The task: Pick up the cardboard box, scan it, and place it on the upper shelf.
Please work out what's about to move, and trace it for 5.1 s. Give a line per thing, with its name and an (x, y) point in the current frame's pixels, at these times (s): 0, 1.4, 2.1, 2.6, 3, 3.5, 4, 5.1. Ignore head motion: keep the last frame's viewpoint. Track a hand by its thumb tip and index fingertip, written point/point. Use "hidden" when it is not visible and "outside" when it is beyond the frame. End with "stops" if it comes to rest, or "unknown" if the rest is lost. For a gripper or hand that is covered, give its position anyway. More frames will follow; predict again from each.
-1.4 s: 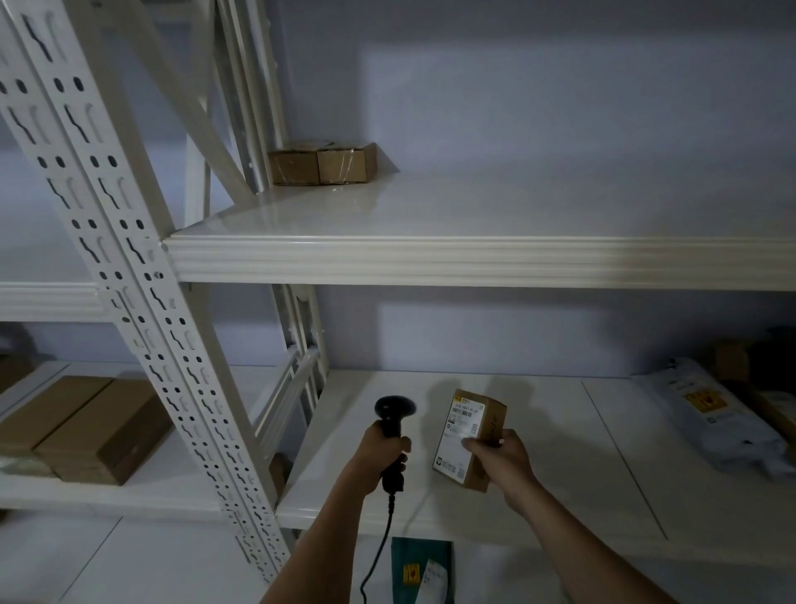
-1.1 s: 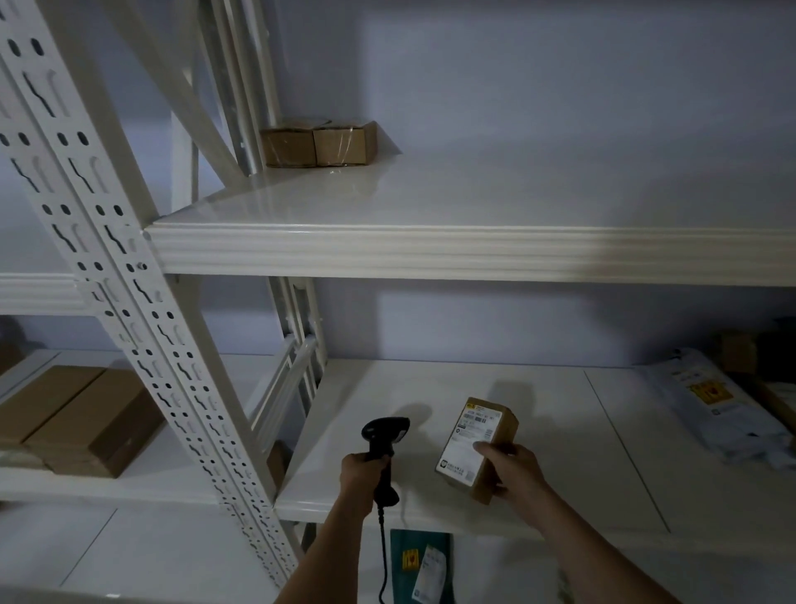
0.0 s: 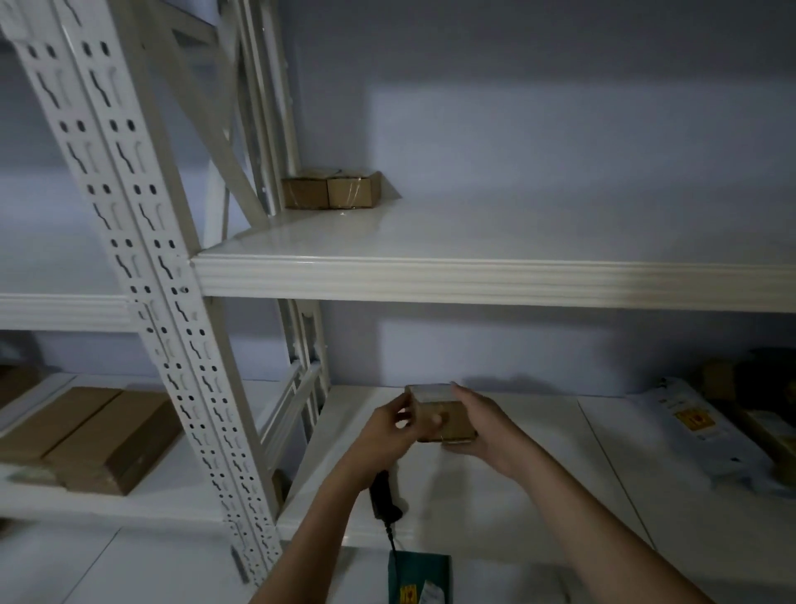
small cardboard box with white label: (440, 413) (416, 215) (396, 197) (395, 192) (394, 192) (388, 188) stops
left hand: (440, 415)/(433, 396) (379, 220)/(394, 189) (356, 190)/(372, 160) (358, 183)/(369, 185) (357, 185)/(369, 183) (434, 170)/(431, 152) (788, 249)/outside (777, 419)/(776, 425)
right hand: (446, 387)/(437, 395) (416, 216)/(426, 192) (417, 200)/(419, 197) (412, 195)/(414, 190) (408, 202)/(410, 186) (456, 158)/(476, 132) outside outside

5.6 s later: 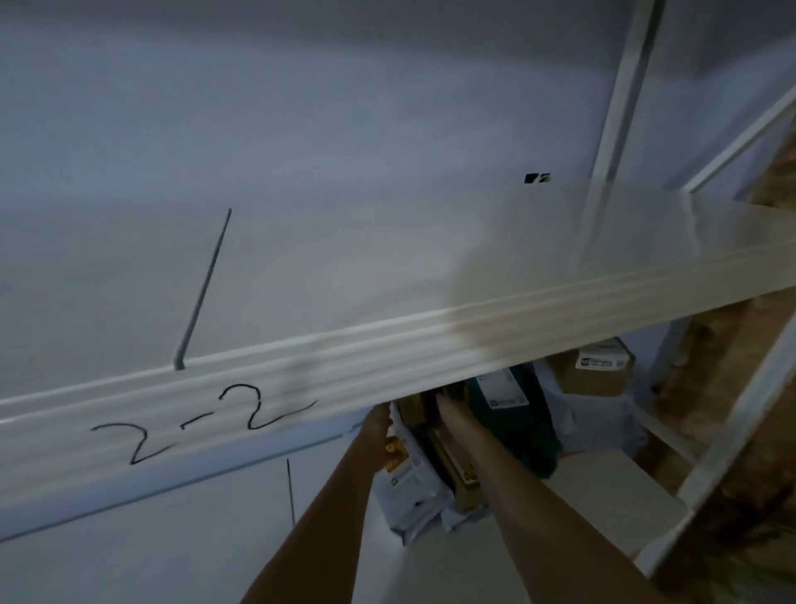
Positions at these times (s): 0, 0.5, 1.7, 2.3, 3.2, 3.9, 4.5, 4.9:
small cardboard box with yellow sticker: (415, 408) (420, 401) (286, 498) outside outside outside outside outside
left hand: (395, 404)/(406, 410) (404, 377)/(410, 395) (299, 509)/(293, 488) outside outside outside outside outside
right hand: (440, 388)/(439, 395) (417, 380)/(415, 380) (287, 528)/(292, 508) outside outside outside outside outside

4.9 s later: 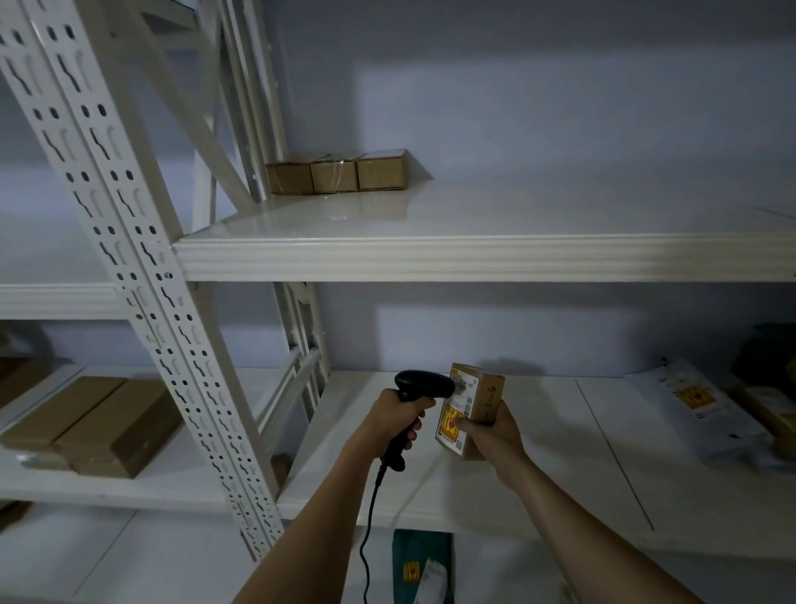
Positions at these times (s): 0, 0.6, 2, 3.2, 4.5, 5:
black corded barcode scanner: (408, 412) (408, 412) (393, 405) (387, 455) (378, 441) (378, 441)
small cardboard box with yellow sticker: (470, 411) (469, 414) (465, 415) (469, 442) (449, 339) (455, 279)
left hand: (432, 402)/(423, 414) (431, 403)/(422, 416) (414, 399)/(407, 408) (390, 453)/(385, 459) (436, 325)/(424, 315) (434, 228)/(413, 259)
right hand: (453, 421)/(474, 398) (454, 424)/(473, 401) (448, 422)/(466, 401) (461, 427)/(457, 427) (436, 300)/(468, 354) (431, 211)/(473, 281)

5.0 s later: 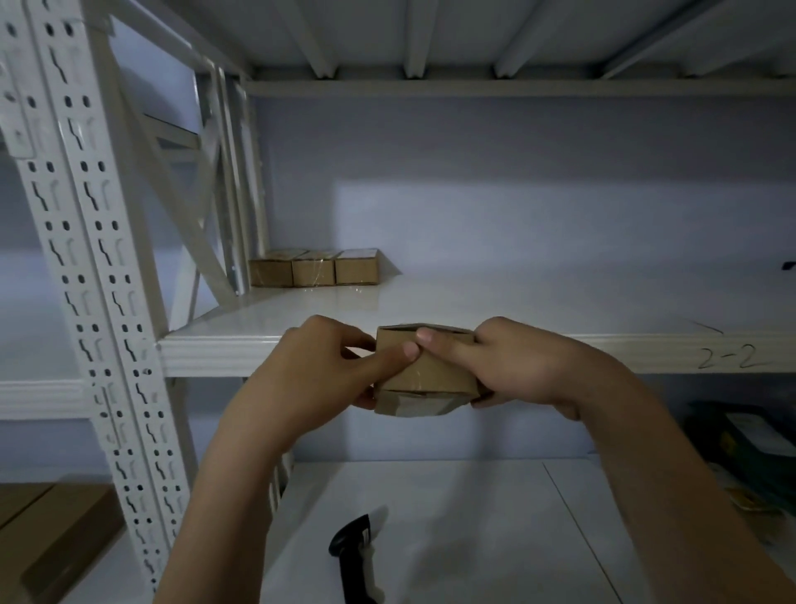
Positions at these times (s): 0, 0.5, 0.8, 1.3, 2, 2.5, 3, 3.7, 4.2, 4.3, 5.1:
small cardboard box with yellow sticker: (427, 369) (423, 305) (420, 290) (402, 276) (395, 270) stops
small cardboard box with yellow sticker: (744, 501) (744, 501) (744, 501) (744, 501) (744, 501) (744, 501) (744, 501) (744, 501) (744, 501) (744, 501) (753, 515)
left hand: (418, 341)/(398, 363) (412, 301)/(405, 276) (392, 287)/(400, 276) (363, 278)/(384, 259) (370, 277)/(384, 259) (421, 250)/(417, 229) (660, 321)/(687, 320) (790, 519)/(781, 527) (730, 490)/(744, 493) (726, 486)/(743, 490) (777, 508)/(753, 505)
right hand: (414, 326)/(449, 380) (418, 291)/(428, 273) (419, 288)/(427, 272) (412, 279)/(422, 271) (401, 274)/(408, 261) (437, 245)/(447, 230) (741, 325)/(721, 315) outside outside (794, 513)/outside (784, 516)/(776, 520)

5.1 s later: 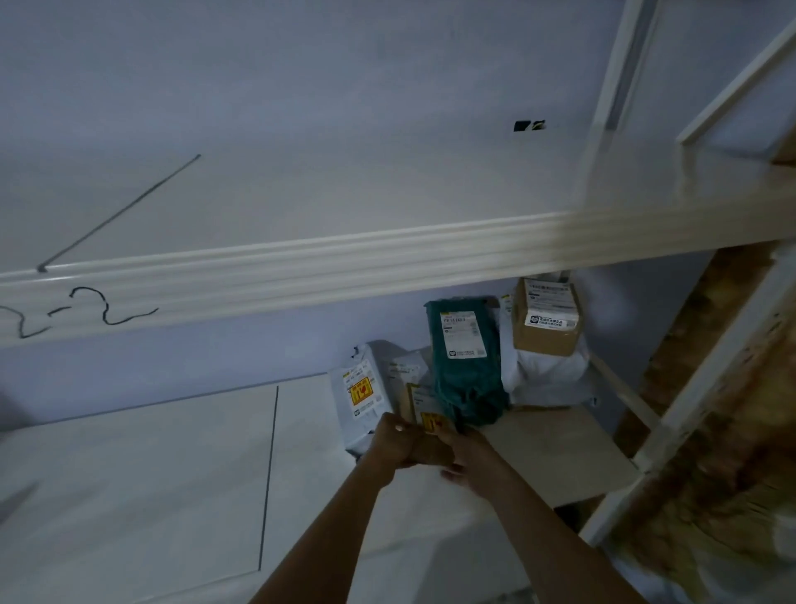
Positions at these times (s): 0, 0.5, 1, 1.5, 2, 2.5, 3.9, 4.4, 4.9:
small cardboard box with yellow sticker: (428, 425) (376, 450) (210, 472) (61, 505) (45, 472) (44, 483) (42, 491) (41, 494) (44, 497)
left hand: (423, 425)/(411, 422) (375, 470)/(357, 434) (162, 502)/(163, 478) outside outside outside outside outside outside
right hand: (433, 430)/(441, 428) (374, 456)/(369, 446) (174, 495)/(187, 480) outside/(33, 506) outside/(12, 478) outside/(8, 489) outside outside outside/(5, 506)

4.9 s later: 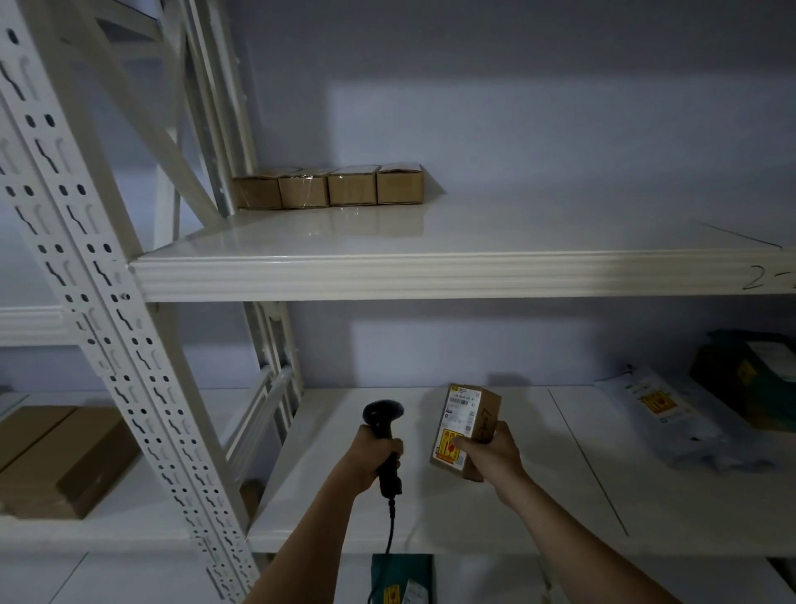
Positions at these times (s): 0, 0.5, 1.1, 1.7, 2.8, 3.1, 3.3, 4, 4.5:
black corded barcode scanner: (384, 442) (373, 466) (379, 473) (391, 496) (391, 496) (391, 496) (391, 496) (391, 496) hidden
small cardboard box with yellow sticker: (465, 431) (461, 452) (459, 452) (476, 394) (493, 215) (499, 214) (499, 204) (465, 186) (449, 179)
left hand: (399, 452)/(398, 442) (384, 466)/(376, 475) (380, 473)/(371, 479) (480, 407)/(467, 378) (481, 215)/(468, 179) (475, 220)/(475, 198) (476, 220)/(482, 195) (444, 203)/(445, 180) (424, 198)/(427, 175)
right hand: (453, 441)/(476, 427) (457, 447)/(457, 446) (458, 445)/(454, 446) (485, 367)/(475, 383) (496, 210)/(496, 173) (504, 220)/(506, 185) (516, 222)/(511, 175) (488, 217)/(471, 173) (464, 200)/(459, 179)

